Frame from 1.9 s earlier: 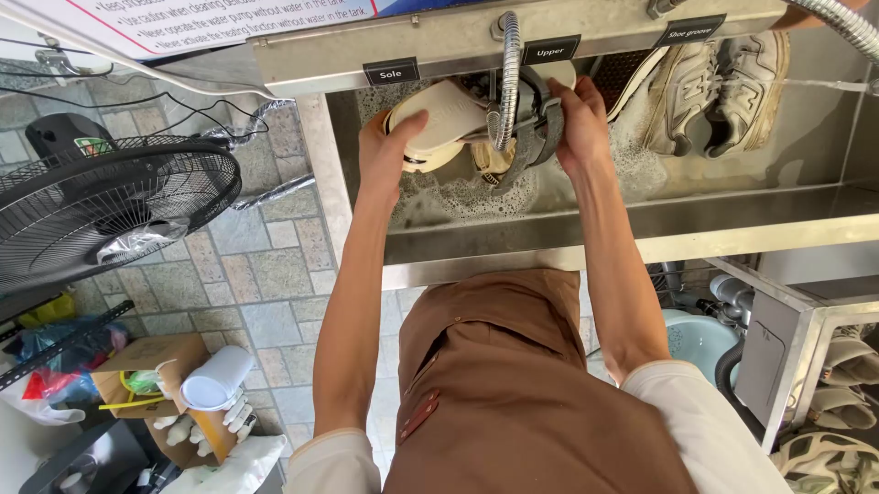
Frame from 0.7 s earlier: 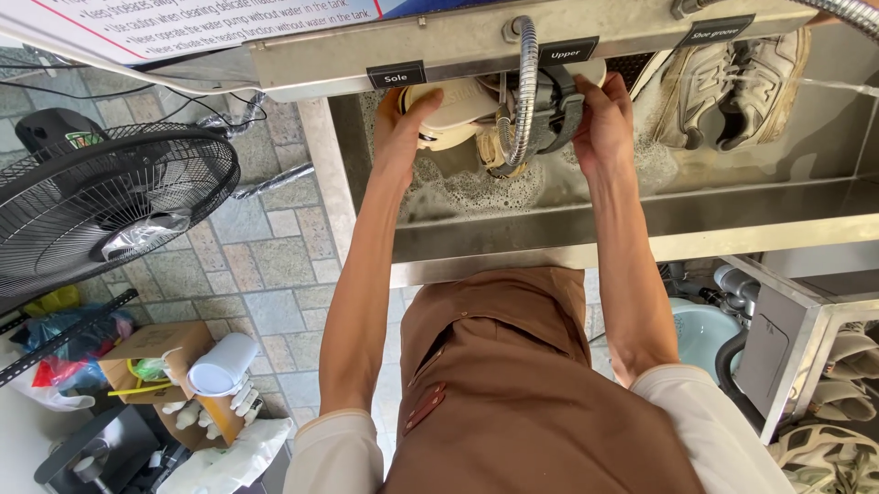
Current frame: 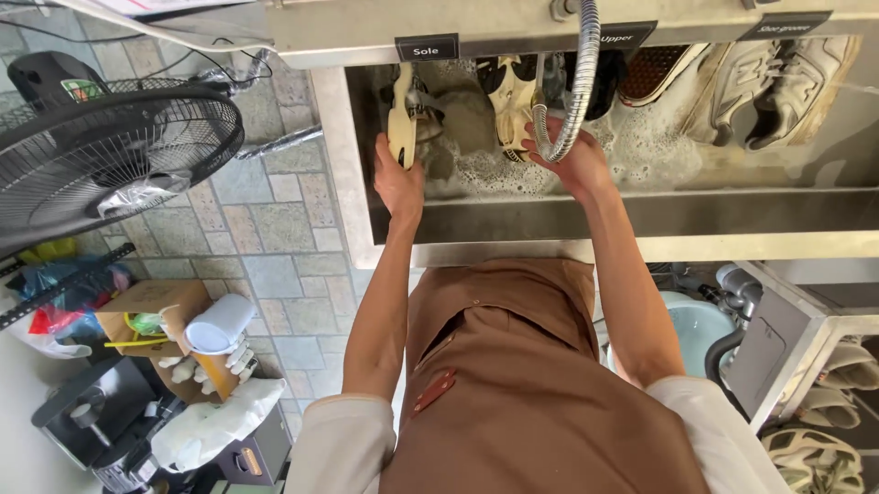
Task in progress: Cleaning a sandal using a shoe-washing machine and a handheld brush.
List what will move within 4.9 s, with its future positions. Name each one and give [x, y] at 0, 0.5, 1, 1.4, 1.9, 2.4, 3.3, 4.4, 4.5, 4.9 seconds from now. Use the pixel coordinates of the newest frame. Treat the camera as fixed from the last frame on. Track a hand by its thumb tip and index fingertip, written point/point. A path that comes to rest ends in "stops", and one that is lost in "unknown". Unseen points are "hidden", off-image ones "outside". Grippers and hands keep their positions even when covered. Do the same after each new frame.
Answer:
cream sandal with grey straps: [404, 113] [448, 128] [430, 117] [517, 96] [538, 87] stops
left hand: [415, 160]/[381, 132] [415, 147]/[427, 146] [412, 125]/[397, 126] [450, 95]/[425, 67] [462, 73]/[452, 53] [453, 77]/[445, 60] [458, 69]/[451, 56] [452, 64]/[447, 53] [453, 67]/[444, 51] [458, 82]/[437, 53]
right hand: [556, 124]/[541, 118] [550, 136]/[539, 132] [579, 118]/[563, 115] [594, 88]/[594, 67] [622, 76]/[613, 61] [615, 72]/[606, 57] [622, 64]/[607, 54] [625, 54]/[605, 50] [623, 60]/[605, 51] [616, 81]/[608, 73]

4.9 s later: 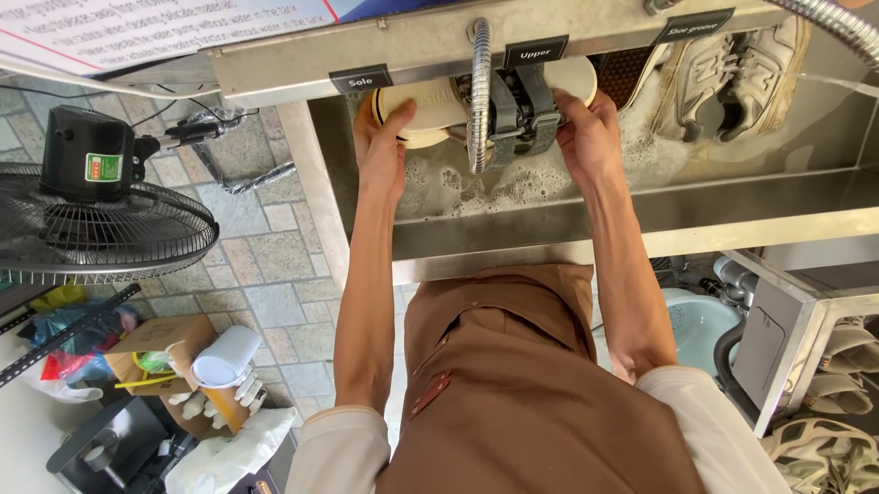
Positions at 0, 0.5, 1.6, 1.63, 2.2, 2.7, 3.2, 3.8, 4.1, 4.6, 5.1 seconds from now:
cream sandal with grey straps: [485, 104] [483, 106] [490, 142] [489, 144] [486, 203] [494, 207] [494, 147] [462, 139] [466, 148] [478, 155] [499, 166]
left hand: [408, 107]/[389, 82] [405, 115]/[383, 83] [428, 165]/[408, 127] [428, 170]/[406, 131] [419, 238]/[382, 196] [436, 249]/[398, 210] [461, 204]/[430, 167] [427, 179]/[402, 166] [446, 213]/[415, 201] [466, 210]/[452, 188] [514, 227]/[497, 193]
right hand: [559, 92]/[552, 84] [552, 102]/[550, 86] [555, 146]/[553, 128] [557, 148]/[555, 129] [582, 197]/[589, 151] [592, 202]/[597, 160] [564, 106]/[558, 90] [526, 73]/[517, 59] [511, 70]/[502, 59] [534, 73]/[518, 68] [533, 69]/[517, 68]

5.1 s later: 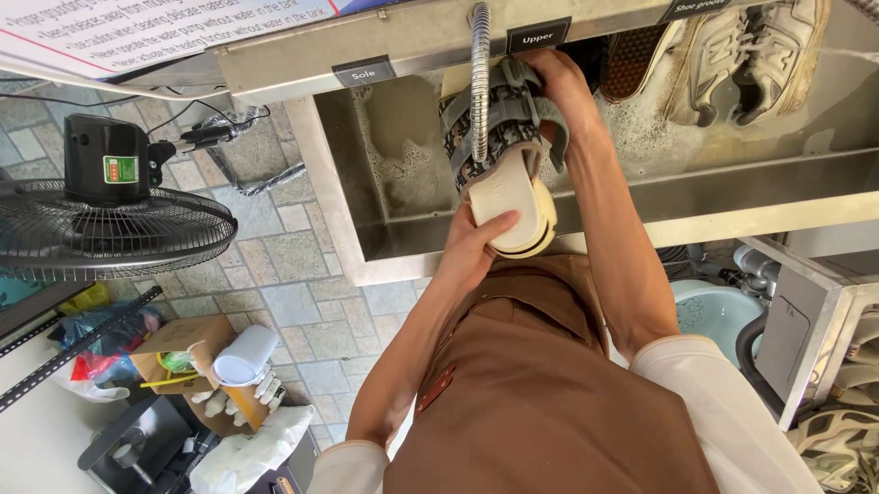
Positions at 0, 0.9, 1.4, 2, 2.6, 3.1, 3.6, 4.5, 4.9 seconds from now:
cream sandal with grey straps: [496, 154] [497, 161] [495, 139] [487, 127] [482, 150] [474, 136] [515, 134] [513, 132] [509, 128]
left hand: [512, 215]/[495, 181] [507, 244]/[482, 196] [477, 200]/[457, 179] [451, 168]/[434, 144] [479, 204]/[453, 193] [490, 188]/[466, 166] [462, 159]/[475, 133] [472, 82]/[460, 61] [455, 73]/[457, 58]
right hand: [526, 53]/[511, 52] [551, 91]/[516, 69] [555, 66]/[539, 57] [560, 72]/[549, 65] [526, 60]/[514, 55] [550, 151]/[524, 128] [531, 198]/[533, 171] [540, 189]/[544, 163] [542, 173]/[548, 134]

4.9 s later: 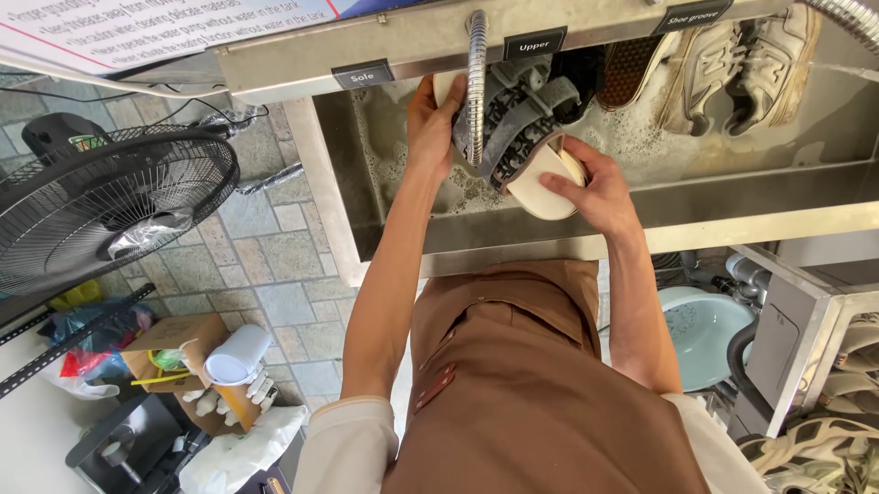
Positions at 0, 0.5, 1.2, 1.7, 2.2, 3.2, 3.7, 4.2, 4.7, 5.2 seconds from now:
cream sandal with grey straps: [512, 134] [520, 132] [519, 144] [518, 162] [507, 160] [490, 133] [468, 134] [425, 147] [366, 166] [412, 157]
left hand: [460, 80]/[462, 65] [467, 84]/[464, 65] [485, 94]/[480, 83] [470, 156]/[457, 128] [478, 158]/[468, 135] [502, 87]/[474, 98] [482, 70]/[460, 78] [420, 87]/[406, 95] [343, 113]/[338, 115] [370, 126]/[383, 131]
right hand: [544, 180]/[550, 142] [547, 183]/[563, 136] [544, 198]/[566, 152] [560, 189]/[594, 119] [526, 183]/[535, 133] [508, 120]/[508, 104] [490, 112]/[487, 104] [434, 130]/[431, 125] [370, 145]/[378, 132] [399, 145]/[416, 109]

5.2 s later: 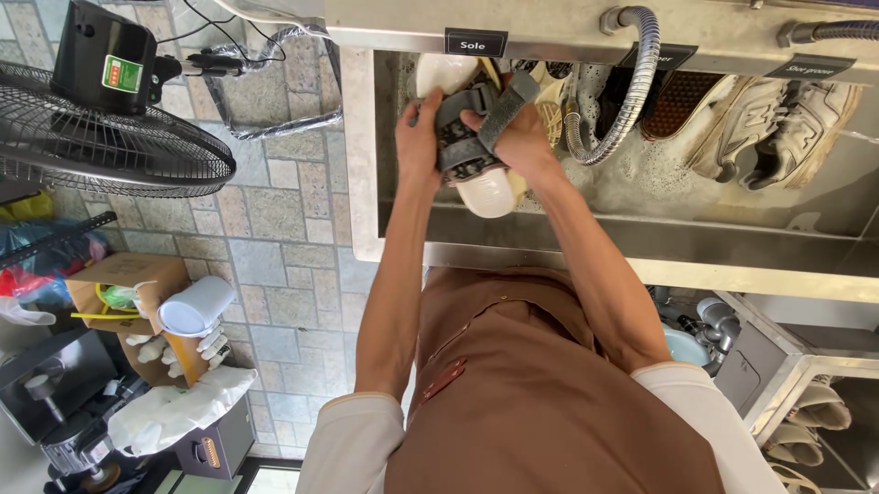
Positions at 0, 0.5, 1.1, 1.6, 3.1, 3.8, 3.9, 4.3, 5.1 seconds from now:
cream sandal with grey straps: [470, 134] [518, 133] [589, 149] [609, 185] [641, 227] [634, 227] [633, 215] [602, 167] [599, 122]
left hand: [434, 92]/[441, 100] [483, 94]/[487, 95] [570, 106]/[563, 87] [624, 177]/[605, 146] [627, 215]/[610, 168] [626, 211]/[602, 179] [615, 199]/[596, 163] [568, 134]/[559, 124] [530, 59]/[541, 43]
right hand: [463, 119]/[487, 86] [514, 114]/[537, 77] [597, 138]/[623, 113] [599, 205]/[639, 156] [639, 253]/[676, 154] [635, 252]/[679, 150] [635, 235]/[677, 138] [637, 172]/[650, 141] [637, 160]/[662, 133]

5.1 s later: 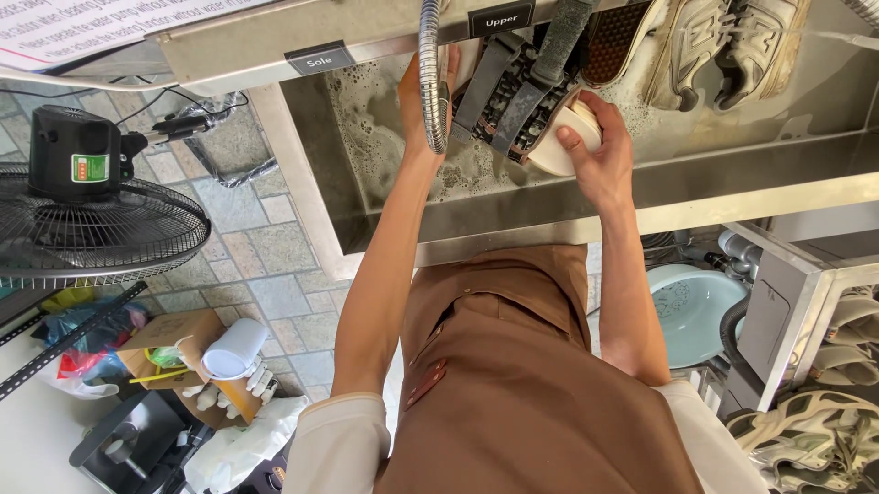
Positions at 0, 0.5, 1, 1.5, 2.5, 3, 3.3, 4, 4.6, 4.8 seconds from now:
left hand: [434, 55]/[441, 36] [409, 59]/[420, 47] [430, 67]/[424, 49] [464, 43]/[441, 25] [432, 68]/[412, 44] [430, 51]/[454, 42] [435, 49]/[451, 46] [422, 60]/[441, 58] [409, 58]/[433, 57] [416, 58]/[444, 70]
right hand: [557, 129]/[577, 95] [550, 129]/[584, 81] [556, 142]/[592, 88] [558, 150]/[598, 100] [543, 130]/[579, 78] [557, 119]/[620, 65] [542, 118]/[596, 63] [527, 112]/[583, 53] [526, 111]/[577, 52] [535, 124]/[583, 65]

